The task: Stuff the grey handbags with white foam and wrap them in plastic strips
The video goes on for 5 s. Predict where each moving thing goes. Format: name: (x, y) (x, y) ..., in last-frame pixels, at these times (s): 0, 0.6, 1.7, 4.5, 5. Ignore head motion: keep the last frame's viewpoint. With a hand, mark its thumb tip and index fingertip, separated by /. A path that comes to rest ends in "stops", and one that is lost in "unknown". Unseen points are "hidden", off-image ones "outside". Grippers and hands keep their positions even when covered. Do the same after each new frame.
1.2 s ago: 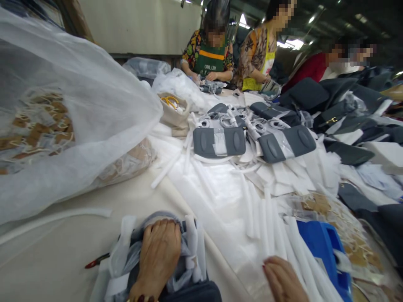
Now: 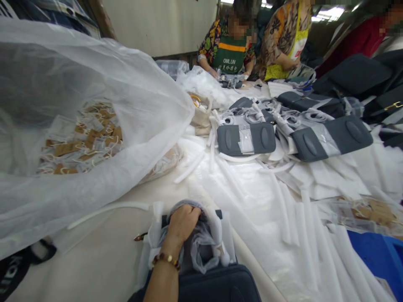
grey handbag with wrapped handles: (192, 270) (192, 272) (190, 277) hidden outside
left hand: (195, 211)/(198, 220) (193, 209)/(198, 207) (187, 220)/(199, 217) unknown

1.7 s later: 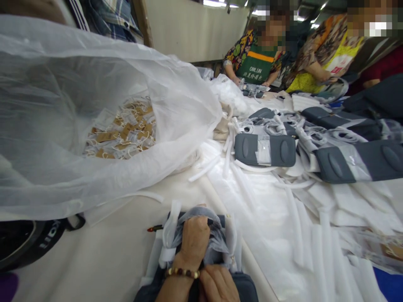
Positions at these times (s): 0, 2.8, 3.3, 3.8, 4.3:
grey handbag with wrapped handles: (196, 273) hidden outside stops
translucent plastic strip: hidden hidden (185, 296) outside outside

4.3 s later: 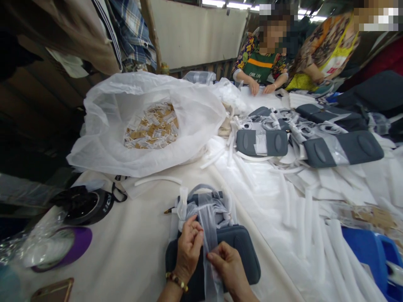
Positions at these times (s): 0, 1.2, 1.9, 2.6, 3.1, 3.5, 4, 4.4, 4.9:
grey handbag with wrapped handles: (209, 240) (209, 241) (209, 246) (210, 247) (208, 250) (208, 247) stops
translucent plastic strip: (210, 245) (216, 253) (218, 271) (212, 254) (214, 260) (215, 259) (217, 267) (217, 273) (218, 274)
left hand: (200, 231)/(197, 218) (215, 267)/(219, 247) (216, 273)/(219, 247) (201, 259)/(216, 246) (202, 257)/(215, 243) (217, 274)/(218, 246) (220, 278)/(218, 245) (220, 278)/(218, 244) (219, 291)/(217, 245)
right hand: (206, 255)/(214, 261) (264, 299)/(257, 287) outside outside/(207, 295) outside outside outside outside outside

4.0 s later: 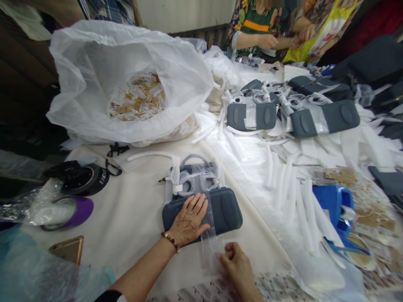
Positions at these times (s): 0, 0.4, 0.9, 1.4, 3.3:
left hand: (210, 226)/(208, 202) (210, 226)/(208, 202) (209, 235)/(207, 203) (208, 237)/(207, 203) (211, 238)/(211, 204)
right hand: (222, 253)/(224, 252) (210, 266)/(211, 268) (204, 268)/(207, 266) (227, 260)/(217, 249) unknown

